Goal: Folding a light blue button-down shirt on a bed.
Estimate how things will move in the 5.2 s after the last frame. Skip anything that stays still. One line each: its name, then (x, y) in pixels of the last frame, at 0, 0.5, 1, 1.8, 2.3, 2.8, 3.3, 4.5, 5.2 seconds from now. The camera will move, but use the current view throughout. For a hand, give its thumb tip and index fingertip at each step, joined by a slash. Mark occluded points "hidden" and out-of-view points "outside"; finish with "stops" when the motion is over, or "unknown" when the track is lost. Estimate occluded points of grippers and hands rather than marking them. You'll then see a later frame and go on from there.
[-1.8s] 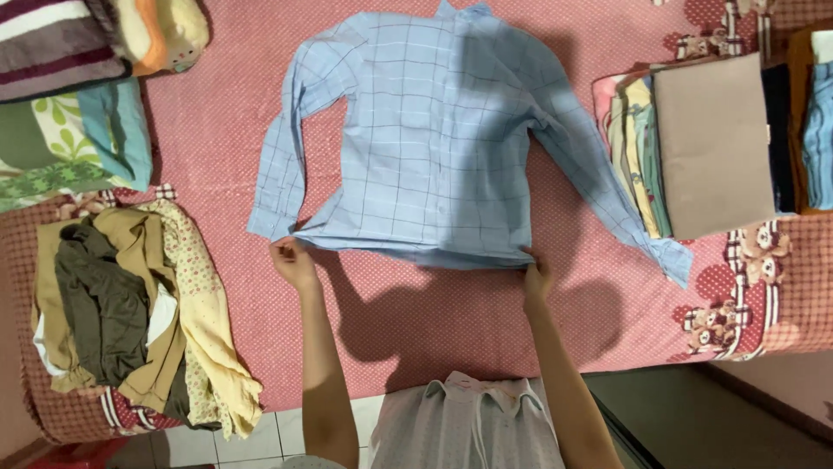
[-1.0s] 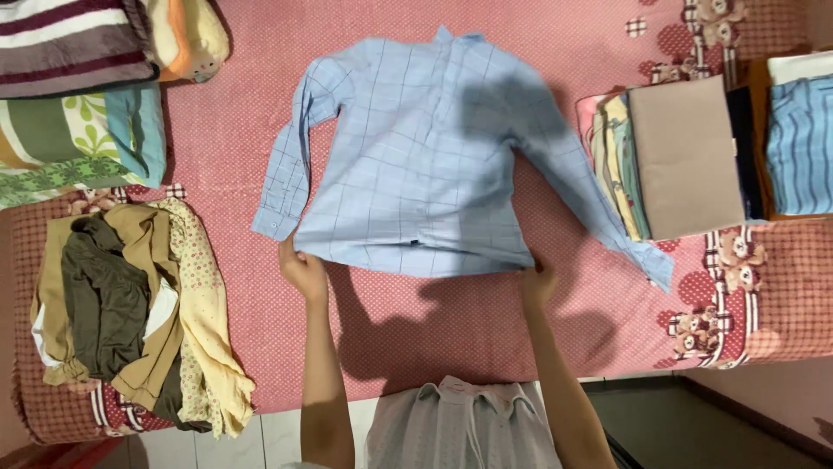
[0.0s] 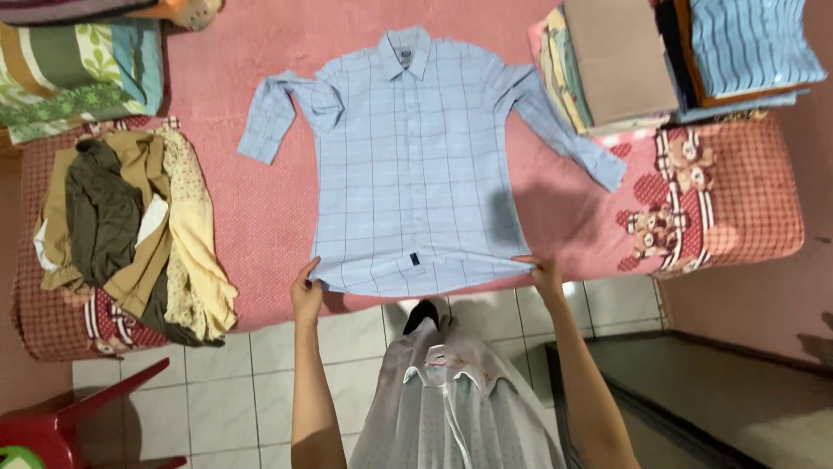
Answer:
light blue checked button-down shirt: (414, 167) (425, 176) (431, 185) stops
left hand: (316, 284)/(318, 261) (328, 300)/(320, 292) (417, 295)/(419, 299) (426, 328)/(424, 329) (440, 306)/(439, 306) (392, 297)/(392, 303) (336, 230)/(330, 230) (377, 202)/(368, 177) (377, 257)/(362, 237)
right hand: (533, 274)/(514, 259) (524, 291)/(536, 273) (466, 295)/(472, 293) (474, 296)/(469, 298) (445, 321)/(446, 324) (545, 303)/(557, 301) (530, 209)/(533, 211) (482, 189)/(483, 168) (509, 244)/(516, 221)

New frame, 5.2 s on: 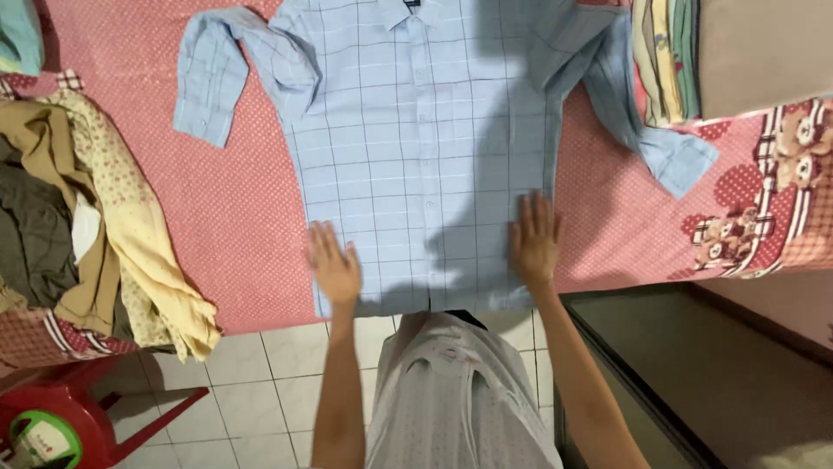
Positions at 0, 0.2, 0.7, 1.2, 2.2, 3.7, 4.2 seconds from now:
light blue checked button-down shirt: (423, 143) (423, 143) (412, 123) (423, 97) (429, 81) (311, 189) (333, 202)
left hand: (350, 243)/(330, 220) (329, 263)/(303, 246) (323, 268)/(325, 273) (354, 211)/(336, 190) (317, 34)/(319, 14) (176, 297)/(168, 306) (240, 340)/(215, 334)
right hand: (509, 225)/(519, 198) (535, 223)/(554, 199) (454, 258)/(485, 220) (424, 240)/(414, 217) (518, 202)/(518, 195) (403, 178)/(378, 163) (447, 153)/(443, 146)

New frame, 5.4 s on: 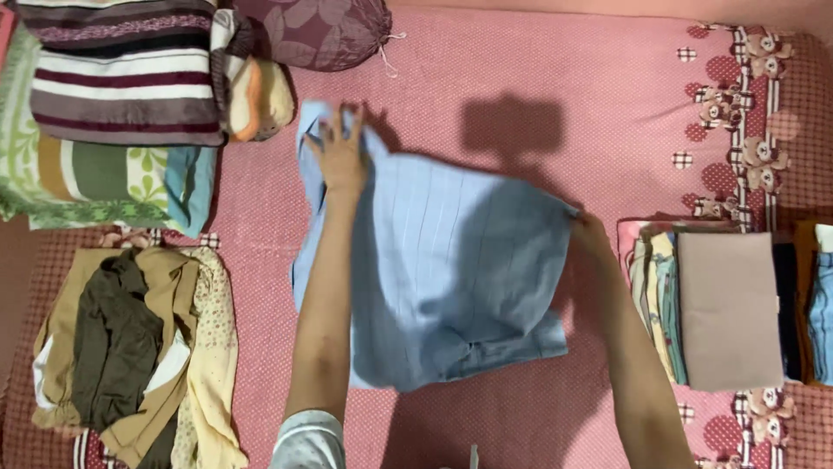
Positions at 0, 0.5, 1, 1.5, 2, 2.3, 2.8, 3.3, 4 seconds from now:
light blue checked button-down shirt: (449, 261) (450, 244) (443, 252) (443, 277) (446, 283) (465, 295) (458, 317) (437, 353) (449, 353)
left hand: (361, 152)/(357, 107) (336, 306)/(319, 305) (415, 364)/(416, 363) (420, 394)/(421, 396) (392, 430)/(381, 428) outside outside outside (327, 417)/(317, 410)
right hand: (567, 222)/(565, 225) (561, 282)/(567, 292) (510, 356)/(540, 336) (509, 410)/(509, 403) (516, 395)/(511, 382) (512, 369)/(503, 363) (565, 375)/(564, 379) (551, 427)/(558, 421) (489, 382)/(493, 371)

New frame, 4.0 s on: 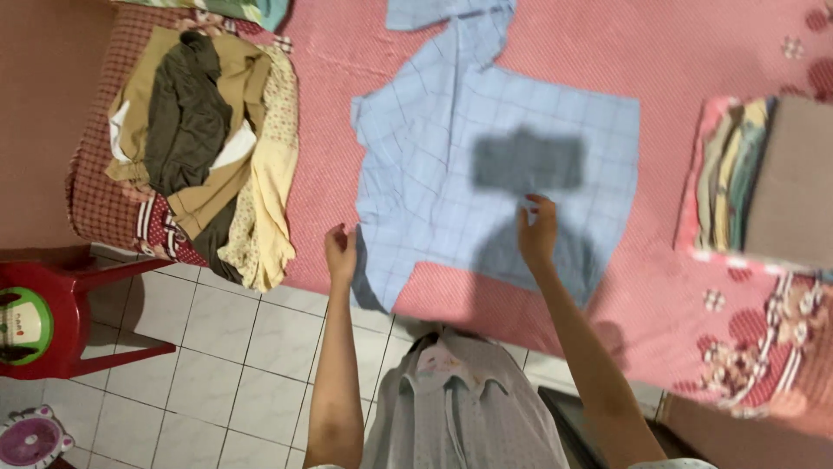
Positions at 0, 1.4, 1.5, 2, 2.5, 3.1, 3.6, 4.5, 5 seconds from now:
light blue checked button-down shirt: (488, 176) (476, 168) (474, 165) (468, 163) (465, 162) (453, 162) (447, 162) (482, 164) (514, 169)
left hand: (352, 230)/(342, 225) (339, 191)/(347, 202) (348, 183)/(343, 190) (335, 209)/(330, 217) (331, 225)/(333, 229) (332, 236)/(336, 243) (324, 228)/(317, 236) (544, 269)/(536, 251) (619, 260)/(600, 229)
right hand: (522, 209)/(530, 197) (354, 135)/(357, 123) (355, 133)/(353, 124) (387, 96)/(371, 85) (385, 86)/(379, 69) (457, 151)/(456, 128) (570, 278)/(579, 281) (580, 256)/(569, 255) (595, 237)/(586, 225)

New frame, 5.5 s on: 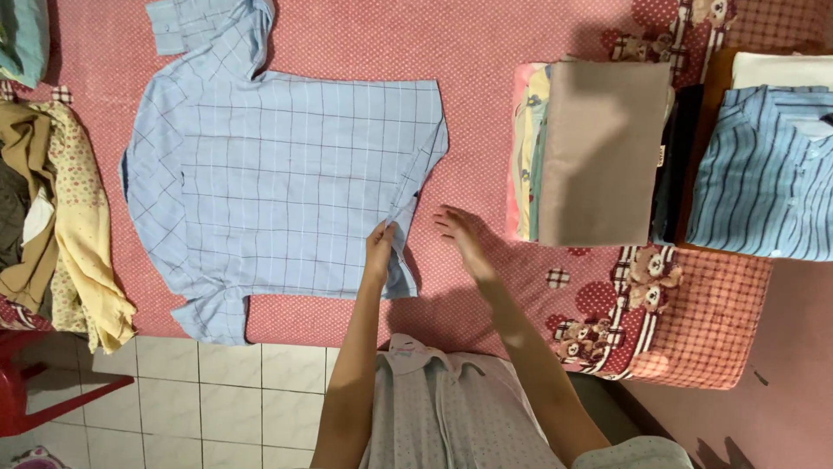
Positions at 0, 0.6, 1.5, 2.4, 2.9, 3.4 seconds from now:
light blue checked button-down shirt: (284, 182) (290, 176) (293, 177) (294, 177) (295, 176) (311, 191)
left hand: (392, 222)/(399, 225) (436, 214)/(425, 205) (428, 235)/(413, 215) (417, 296)/(412, 291) (421, 295)/(423, 290) (372, 275)/(376, 270)
right hand: (447, 214)/(440, 206) (446, 186)/(447, 185) (450, 190)/(451, 196) (455, 193)/(454, 199) (450, 196)/(461, 195) (460, 217)/(480, 200)

